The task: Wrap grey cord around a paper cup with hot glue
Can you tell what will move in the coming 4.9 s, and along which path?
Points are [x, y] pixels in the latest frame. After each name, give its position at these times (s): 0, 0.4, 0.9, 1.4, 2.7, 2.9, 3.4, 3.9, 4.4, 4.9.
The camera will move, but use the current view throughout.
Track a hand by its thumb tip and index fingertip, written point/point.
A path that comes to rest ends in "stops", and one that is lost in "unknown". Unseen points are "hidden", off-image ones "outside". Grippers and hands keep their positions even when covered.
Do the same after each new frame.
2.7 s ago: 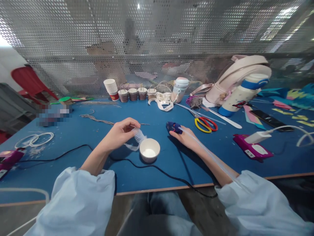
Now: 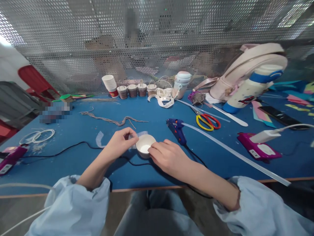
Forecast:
left hand: [138, 138]/[137, 139] [137, 138]/[136, 139] [136, 139]/[136, 139] [136, 140]/[136, 140] [137, 140]/[137, 140] [137, 140]/[137, 140] [138, 139]/[138, 140] [138, 139]/[138, 140] [138, 140]/[137, 139] [133, 152]/[138, 139]
right hand: [152, 153]/[152, 156] [152, 136]/[149, 131] [146, 137]/[143, 136] [147, 137]/[143, 137] [147, 141]/[144, 140] [146, 137]/[145, 140] [148, 141]/[148, 142] [148, 139]/[148, 140] [169, 146]/[167, 143] [178, 135]/[179, 130]

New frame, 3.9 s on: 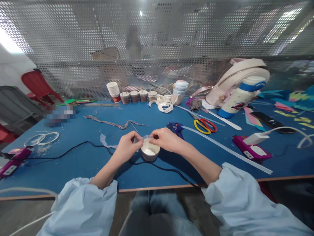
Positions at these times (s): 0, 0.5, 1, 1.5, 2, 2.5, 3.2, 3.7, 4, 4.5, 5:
blue hot glue gun: [176, 128] [176, 128] [176, 131] [175, 129] [179, 130] [180, 152] [160, 154] [159, 155] [158, 155] [158, 157] [157, 158]
pale blue pleated ribbon: [142, 139] [139, 140] [137, 141] [135, 139] [144, 133] [150, 134] stops
left hand: [141, 141]/[141, 142] [142, 142]/[140, 141] [136, 153]/[141, 141] [134, 140]/[134, 142] [150, 135]/[148, 135] [155, 134]/[150, 135] [154, 134]/[149, 136] stops
right hand: [151, 141]/[151, 142] [171, 146]/[169, 144] [178, 138]/[179, 133] [174, 135]/[173, 133] [179, 137]/[176, 135] [174, 156]/[174, 156] [162, 159]/[161, 156] [163, 159]/[161, 157] [163, 158]/[161, 158] [166, 157]/[164, 160] [164, 160]/[162, 161]

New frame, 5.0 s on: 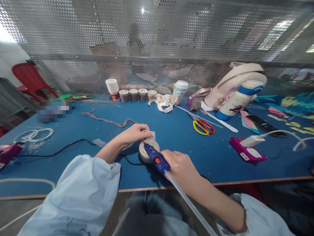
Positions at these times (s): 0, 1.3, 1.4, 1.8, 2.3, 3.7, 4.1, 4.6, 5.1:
blue hot glue gun: [156, 158] [156, 158] [155, 159] [156, 158] [155, 158] [159, 156] [156, 157] [154, 159] [170, 158]
right hand: [163, 160]/[161, 161] [166, 159]/[163, 164] [167, 159]/[163, 164] [163, 159]/[161, 161] [165, 160]/[163, 164] [157, 161]/[160, 164] [157, 162]/[157, 162] [160, 163]/[158, 163] [165, 162]/[168, 166]

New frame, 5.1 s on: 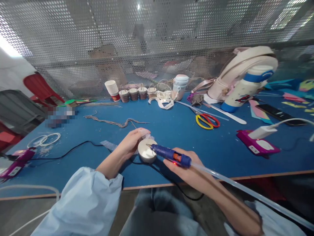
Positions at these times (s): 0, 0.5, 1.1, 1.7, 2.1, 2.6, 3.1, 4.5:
blue hot glue gun: [171, 155] [181, 141] [177, 149] [158, 155] [157, 155] [157, 156] [157, 154] [162, 157]
pale blue pleated ribbon: [146, 135] [135, 141] [135, 144] [134, 149] stops
left hand: [150, 131]/[149, 133] [135, 140]/[139, 134] [142, 139]/[137, 141] [146, 135]/[140, 139] stops
right hand: [165, 159]/[169, 163] [175, 145]/[179, 149] [169, 153]/[172, 155] [161, 158]/[160, 157] [161, 157]/[161, 157] [160, 159]/[160, 159] [157, 158]/[162, 160] [162, 160]/[164, 162]

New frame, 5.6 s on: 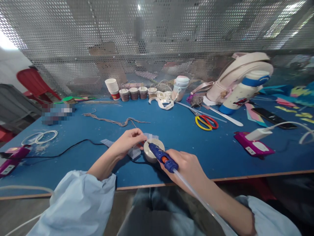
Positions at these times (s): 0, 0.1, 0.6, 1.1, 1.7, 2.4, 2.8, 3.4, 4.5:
blue hot glue gun: [163, 157] [163, 157] [161, 159] [184, 153] [174, 126] [176, 127] stops
pale blue pleated ribbon: [136, 151] [136, 151] [136, 151] [135, 150] [139, 143] [142, 143] [142, 142] [143, 140] [142, 139]
left hand: [150, 136]/[143, 140] [150, 136]/[143, 140] [150, 136]/[143, 140] [148, 137]/[142, 140] [143, 143]/[138, 147] [142, 146]/[140, 151] [142, 147]/[139, 152] [141, 142]/[138, 148] [142, 141]/[139, 145]
right hand: [164, 162]/[165, 160] [164, 160]/[165, 160] [164, 163]/[163, 161] [174, 156]/[176, 159] [172, 128]/[173, 129] [156, 138]/[151, 132] [155, 143]/[147, 140] [156, 143]/[153, 138] [154, 140]/[153, 142]

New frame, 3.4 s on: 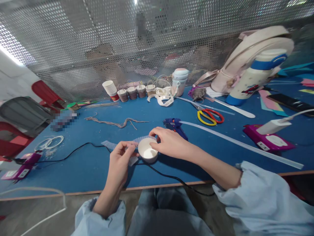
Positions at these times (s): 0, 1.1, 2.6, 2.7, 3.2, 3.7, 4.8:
right hand: [152, 143]/[149, 139] [150, 141]/[150, 142] [146, 141]/[146, 142] [146, 141]/[146, 142] [144, 141]/[148, 139] [144, 143]/[148, 141] [165, 143]/[163, 143]

